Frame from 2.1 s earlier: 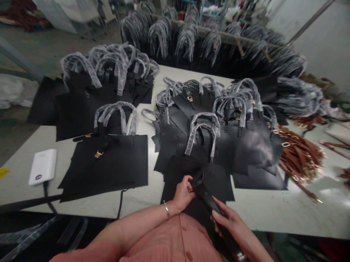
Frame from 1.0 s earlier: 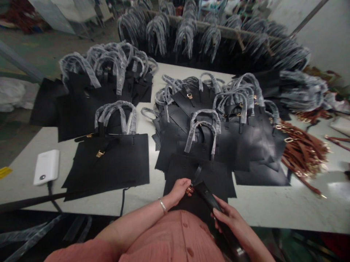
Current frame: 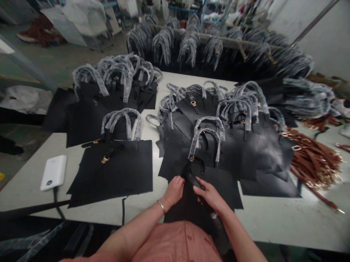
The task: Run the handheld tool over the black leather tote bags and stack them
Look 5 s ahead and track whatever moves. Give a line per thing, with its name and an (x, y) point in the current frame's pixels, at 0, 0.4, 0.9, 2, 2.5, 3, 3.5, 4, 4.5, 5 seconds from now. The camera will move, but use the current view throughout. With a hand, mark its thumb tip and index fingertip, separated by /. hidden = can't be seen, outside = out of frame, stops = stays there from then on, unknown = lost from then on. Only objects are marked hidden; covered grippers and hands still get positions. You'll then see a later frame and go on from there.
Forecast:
black handheld trimmer with hose: (198, 188) (195, 187) (243, 202) (240, 192) (233, 195) (227, 198) (220, 201) (198, 224) (197, 210) (181, 199)
black leather tote bag with wrapped handle: (197, 202) (200, 203) (209, 199) (203, 197) (171, 208) (116, 179) (120, 183) stops
left hand: (182, 183)/(185, 185) (181, 183)/(185, 185) (192, 172)/(190, 164) (194, 174)/(190, 162) (174, 169)/(171, 160) (112, 147)/(103, 142) (193, 179)/(198, 169) (194, 179)/(198, 168) (191, 177)/(196, 170) (188, 176)/(195, 172)
right hand: (195, 188)/(195, 178) (194, 190)/(194, 178) (237, 193)/(236, 189) (236, 196)/(238, 188) unknown

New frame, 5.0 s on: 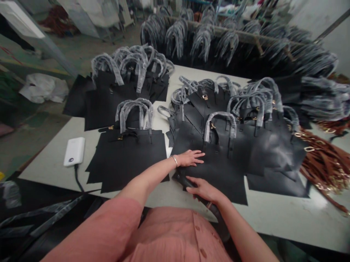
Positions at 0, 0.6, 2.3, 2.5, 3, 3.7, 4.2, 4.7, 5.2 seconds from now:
black handheld trimmer with hose: (190, 185) (187, 191) (202, 173) (199, 167) (201, 167) (218, 187) (249, 193) (257, 178) (257, 179)
black leather tote bag with wrapped handle: (215, 173) (215, 173) (215, 173) (215, 173) (215, 173) (215, 173) (215, 173) (238, 181) (229, 182)
left hand: (196, 166)/(203, 163) (197, 166)/(203, 163) (198, 186)/(201, 185) (198, 186)/(202, 185) (196, 185)/(202, 184) (192, 170)/(196, 164) (219, 173)/(225, 169) (220, 184)/(231, 177) (222, 185)/(231, 178)
right hand: (188, 190)/(185, 178) (192, 200)/(185, 186) (198, 171)/(198, 165) (197, 167)/(196, 162) (199, 167)/(199, 160) (218, 191)/(219, 179) (247, 188)/(247, 182) (255, 170)/(252, 168) (254, 173)/(252, 169)

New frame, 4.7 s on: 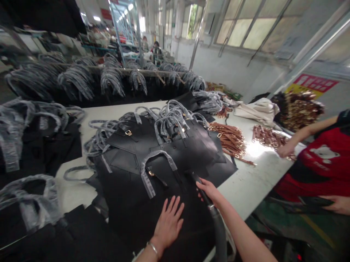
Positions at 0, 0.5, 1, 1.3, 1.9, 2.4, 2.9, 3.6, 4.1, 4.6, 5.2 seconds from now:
black handheld trimmer with hose: (202, 188) (202, 191) (198, 207) (204, 218) (200, 223) (200, 213) (199, 214) (185, 218) (186, 201) (198, 226) (195, 225)
black leather tote bag with wrapped handle: (180, 222) (181, 221) (177, 230) (175, 234) stops
left hand: (181, 220)/(185, 204) (182, 221)/(185, 205) (182, 229)/(187, 213) (182, 236)/(187, 221) (180, 237)/(184, 230) (180, 237)/(184, 230) (180, 237)/(184, 229) (180, 242)/(183, 235) (179, 244)/(183, 237) (160, 173)/(162, 170) (155, 217)/(157, 217)
right hand: (196, 183)/(196, 180) (196, 188)/(196, 182) (191, 201)/(190, 197) (198, 213)/(195, 206) (195, 219)/(194, 210) (193, 206)/(192, 201) (193, 210)/(192, 203) (180, 220)/(181, 208) (184, 205)/(187, 193) (195, 237)/(197, 217) (192, 235)/(192, 213)

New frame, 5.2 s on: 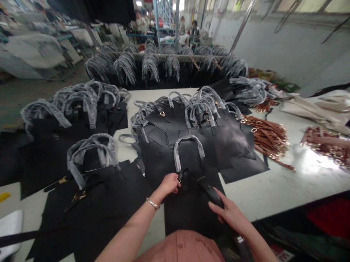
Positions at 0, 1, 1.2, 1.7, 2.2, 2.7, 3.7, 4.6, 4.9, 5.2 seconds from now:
black handheld trimmer with hose: (214, 197) (207, 194) (209, 200) (209, 208) (206, 204) (203, 183) (204, 185) stops
left hand: (179, 182)/(180, 183) (184, 188)/(188, 191) (188, 194)/(186, 192) (192, 198)/(189, 192) (193, 198)/(191, 190) (195, 197)/(198, 198) (195, 198)/(198, 198) (195, 190)/(197, 194) (196, 194)/(200, 197) (196, 193)/(198, 199)
right hand: (210, 202)/(212, 189) (201, 197)/(201, 188) (204, 204)/(205, 192) (207, 218)/(206, 200) (203, 211)/(204, 195) (198, 194)/(202, 189) (199, 198)/(202, 190) stops

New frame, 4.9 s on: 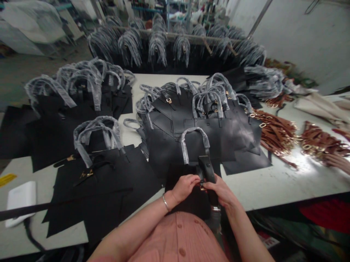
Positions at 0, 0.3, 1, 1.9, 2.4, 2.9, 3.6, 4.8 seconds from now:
black handheld trimmer with hose: (209, 175) (209, 175) (208, 174) (206, 174) (205, 173) (204, 172) (204, 188) (207, 182)
left hand: (199, 181)/(202, 183) (199, 179)/(200, 185) (199, 181)/(200, 184) (194, 178)/(193, 181) (187, 174)/(186, 179) (194, 179)/(191, 176) (191, 183)/(191, 174) (188, 175)/(186, 171)
right hand: (204, 185)/(205, 179) (203, 185)/(205, 179) (202, 184)/(204, 178) (200, 185)/(202, 178) (199, 184)/(202, 177) (199, 181)/(201, 175) (200, 195)/(199, 187) (202, 188)/(201, 185)

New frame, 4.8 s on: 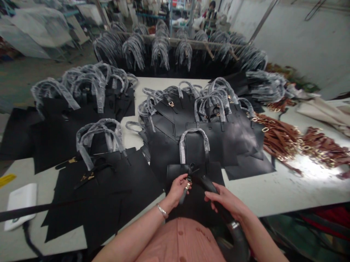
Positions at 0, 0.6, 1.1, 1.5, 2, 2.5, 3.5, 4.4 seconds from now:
black handheld trimmer with hose: (210, 188) (260, 212) (260, 240) (256, 225) (247, 214) (222, 191) (216, 187) (202, 190)
black leather tote bag with wrapped handle: (196, 194) (198, 192) (200, 192) (172, 197) (197, 187) (196, 187) (195, 192) (195, 192)
left hand: (191, 180)/(188, 175) (179, 172)/(174, 163) (182, 169)/(182, 162) (175, 148)/(182, 140) (198, 184)/(201, 176) (198, 192)/(201, 182) (202, 203)/(205, 191) (200, 201)/(203, 197)
right hand: (205, 195)/(203, 191) (250, 206)/(253, 209) (253, 237)/(252, 237) (249, 225)/(251, 218) (245, 218)/(245, 207) (219, 186)/(219, 184) (212, 183)/(211, 179) (199, 191)/(197, 182)

